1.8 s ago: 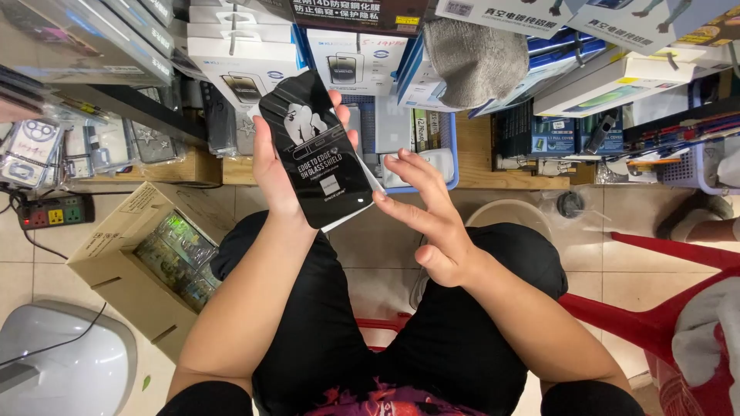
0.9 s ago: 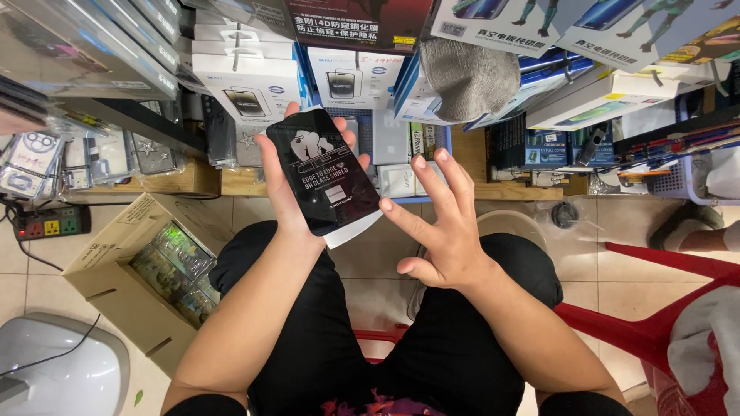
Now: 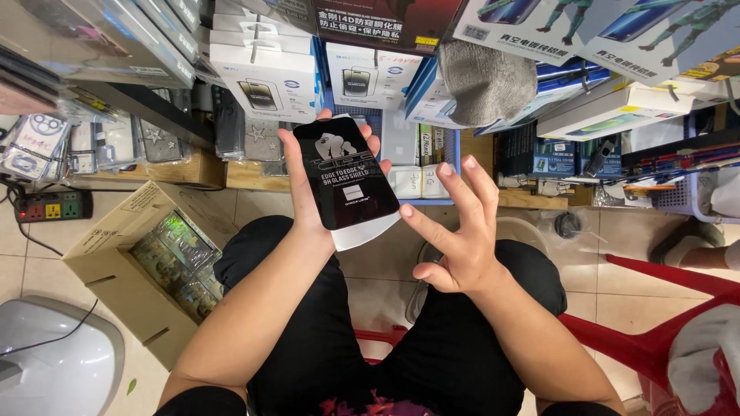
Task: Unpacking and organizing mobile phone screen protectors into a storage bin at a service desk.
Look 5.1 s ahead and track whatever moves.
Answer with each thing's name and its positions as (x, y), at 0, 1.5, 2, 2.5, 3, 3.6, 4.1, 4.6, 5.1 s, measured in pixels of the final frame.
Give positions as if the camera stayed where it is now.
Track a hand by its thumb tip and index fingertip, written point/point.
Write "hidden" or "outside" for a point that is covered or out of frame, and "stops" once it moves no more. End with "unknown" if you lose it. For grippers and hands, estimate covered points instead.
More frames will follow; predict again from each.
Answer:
black glass screen protector with gorilla logo: (345, 172) (416, 213) (422, 204) (469, 193) (485, 198) stops
white translucent paper sleeve: (361, 232) (402, 210) (406, 197) (386, 188) (388, 192) (395, 195) (401, 199) (397, 196) (403, 203)
left hand: (281, 131)/(333, 114) (443, 250)/(440, 160) (447, 231)/(423, 145) (387, 179)/(402, 152) (389, 167)/(409, 164) (391, 168)/(410, 180) (397, 170)/(413, 174) (393, 166)/(407, 166) (407, 178)/(401, 179)
right hand: (416, 284)/(400, 213) (461, 259)/(426, 193) (433, 218)/(436, 146) (519, 176)/(463, 127) (558, 169)/(465, 145) (550, 163)/(468, 166) (546, 155)/(477, 151) (553, 154)/(457, 157) (550, 166)/(460, 151)

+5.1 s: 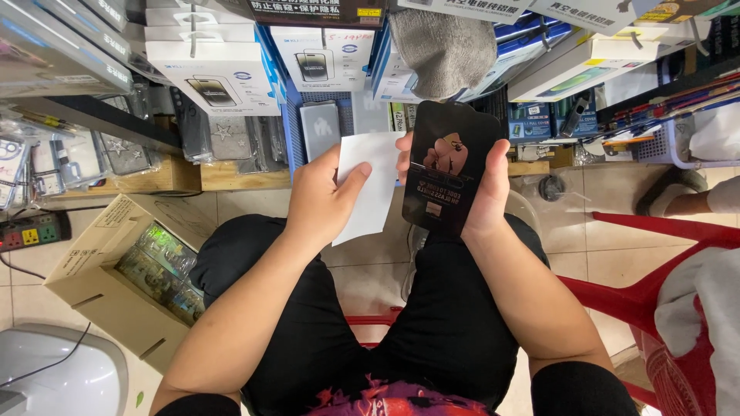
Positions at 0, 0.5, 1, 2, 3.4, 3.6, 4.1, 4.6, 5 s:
black glass screen protector with gorilla logo: (449, 168) (486, 142) (479, 137) (387, 192) (368, 181) (388, 202) (376, 224) (320, 168) (341, 150)
white translucent paper sleeve: (368, 187) (369, 165) (379, 165) (381, 198) (367, 181) (388, 202) (376, 224) (320, 169) (341, 151)
left hand: (368, 161)/(364, 163) (362, 165)/(359, 171) (362, 165)/(367, 169) (388, 175)/(385, 181) (348, 150)/(335, 177) (375, 175)/(356, 194) (375, 171)/(366, 193) (263, 110)/(282, 141) (325, 157)/(310, 115)
right hand: (506, 132)/(418, 126) (549, 142)/(558, 86) (548, 132)/(538, 93) (409, 169)/(396, 145) (343, 224)/(333, 218) (385, 181)/(381, 200) (388, 172)/(391, 194) (346, 222)/(350, 243) (362, 204)/(363, 223)

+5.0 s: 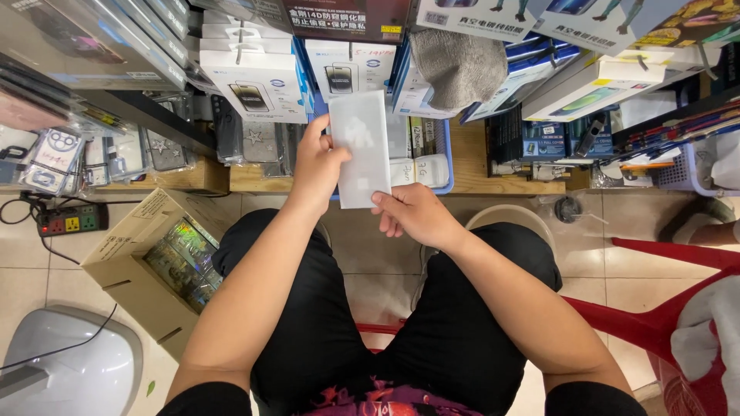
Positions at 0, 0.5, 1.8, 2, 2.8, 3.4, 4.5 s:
white translucent paper sleeve: (361, 150) (349, 146) (341, 139) stops
black glass screen protector with gorilla logo: hidden hidden hidden hidden (412, 152) (374, 126) (379, 130)
white translucent paper sleeve: (398, 134) (398, 134) (396, 121) (388, 125) (424, 151) (369, 71) (357, 125)
left hand: (345, 156)/(335, 119) (338, 146)/(331, 126) (386, 140)/(371, 136) (376, 145)/(369, 143) (389, 179)/(383, 170) (358, 83)/(411, 84) (358, 116)/(419, 126)
right hand: (376, 199)/(376, 218) (377, 235)/(374, 230) (379, 234)/(374, 218) (379, 233)/(376, 217) (427, 139)/(442, 143) (387, 161)/(382, 193) (431, 148)/(430, 166)

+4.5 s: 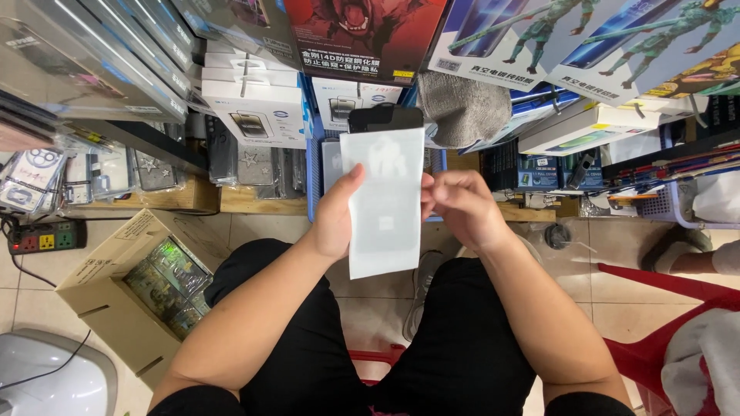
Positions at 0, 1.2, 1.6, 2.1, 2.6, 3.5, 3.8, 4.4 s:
black glass screen protector with gorilla logo: (386, 173) (490, 178) (424, 232) (398, 230) (393, 221) (354, 188) (392, 222) (385, 219)
white translucent paper sleeve: (383, 203) (433, 278) (414, 307) (397, 233) (386, 219) (351, 189) (365, 163) (356, 154)
left hand: (367, 163)/(428, 172) (423, 225)/(483, 264) (403, 200)/(462, 227) (370, 167)/(434, 189) (365, 167)/(415, 168) (311, 141)/(377, 142) (363, 169)/(426, 183) (351, 165)/(410, 159)
right hand: (438, 192)/(435, 208) (565, 125)/(513, 103) (476, 160)/(424, 160) (464, 186)/(431, 140) (416, 224)/(392, 167) (387, 313)/(345, 257) (428, 218)/(418, 155) (394, 264)/(366, 205)

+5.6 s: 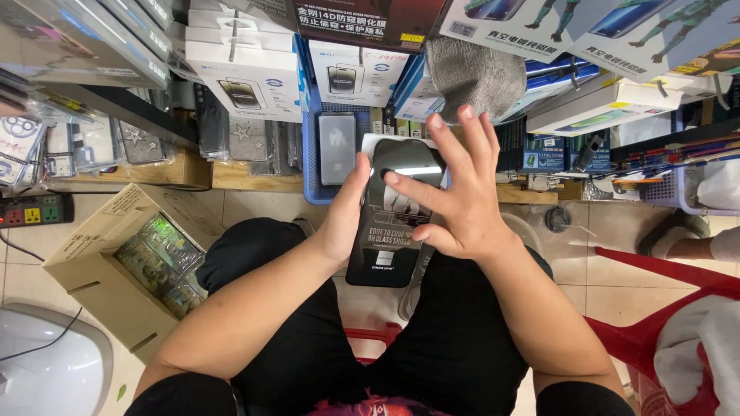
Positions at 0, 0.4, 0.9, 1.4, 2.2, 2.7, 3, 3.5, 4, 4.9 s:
black glass screen protector with gorilla logo: (394, 213) (394, 212) (364, 174) (391, 209) (407, 223) (405, 220) (400, 213) (400, 206) (356, 164) (358, 163)
white translucent paper sleeve: (370, 144) (371, 142) (319, 115) (363, 142) (392, 169) (386, 165) (371, 158) (358, 144) (389, 209) (340, 211)
left hand: (365, 151)/(432, 156) (369, 153)/(432, 167) (315, 122)/(397, 136) (358, 152)/(410, 142) (395, 174)/(448, 192) (387, 171)/(445, 174) (374, 167)/(442, 178) (374, 149)/(429, 157) (316, 114)/(383, 115) (301, 123)/(323, 85)
right hand: (419, 239)/(387, 176) (435, 216)/(430, 140) (365, 311)/(327, 259) (394, 276)/(357, 213) (423, 237)/(407, 160) (427, 221)/(421, 144) (437, 213)/(439, 133) (437, 202)/(440, 119) (415, 258)/(390, 171) (390, 301)/(355, 243)

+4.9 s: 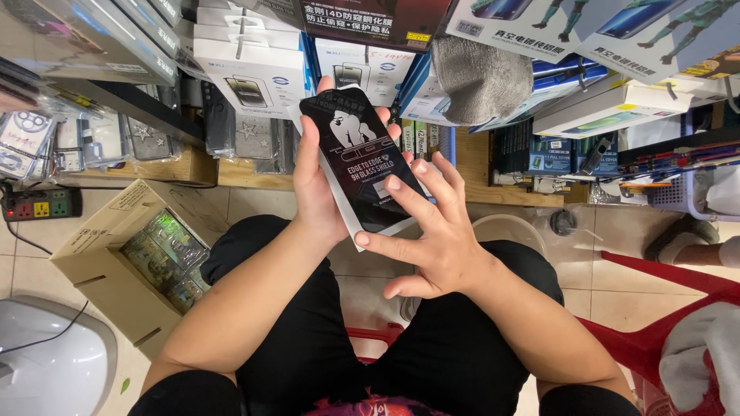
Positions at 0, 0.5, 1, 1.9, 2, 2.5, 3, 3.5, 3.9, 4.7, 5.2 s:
black glass screen protector with gorilla logo: (363, 161) (337, 154) (355, 158) (400, 194) (407, 195) (424, 195) (434, 189) (478, 179) stops
white translucent paper sleeve: (345, 208) (360, 224) (353, 228) (378, 200) (384, 198) (408, 192) (400, 170) (382, 176) (383, 179) stops
left hand: (307, 120)/(330, 82) (272, 114)/(315, 77) (296, 118)/(323, 85) (383, 170)/(405, 114) (386, 179)/(414, 125) (448, 235)/(441, 138) (430, 198)/(410, 115) (380, 144)/(404, 110) (383, 140)/(412, 132) (381, 138)/(415, 137) (379, 141)/(421, 148)
right hand: (392, 299)/(358, 240) (427, 271)/(401, 199) (408, 297)/(379, 227) (428, 266)/(388, 207) (436, 262)/(396, 200) (462, 223)/(448, 142) (469, 168)/(444, 112) (551, 128)/(457, 125) (550, 134)/(446, 129) (542, 134)/(456, 143) (556, 133)/(456, 129)

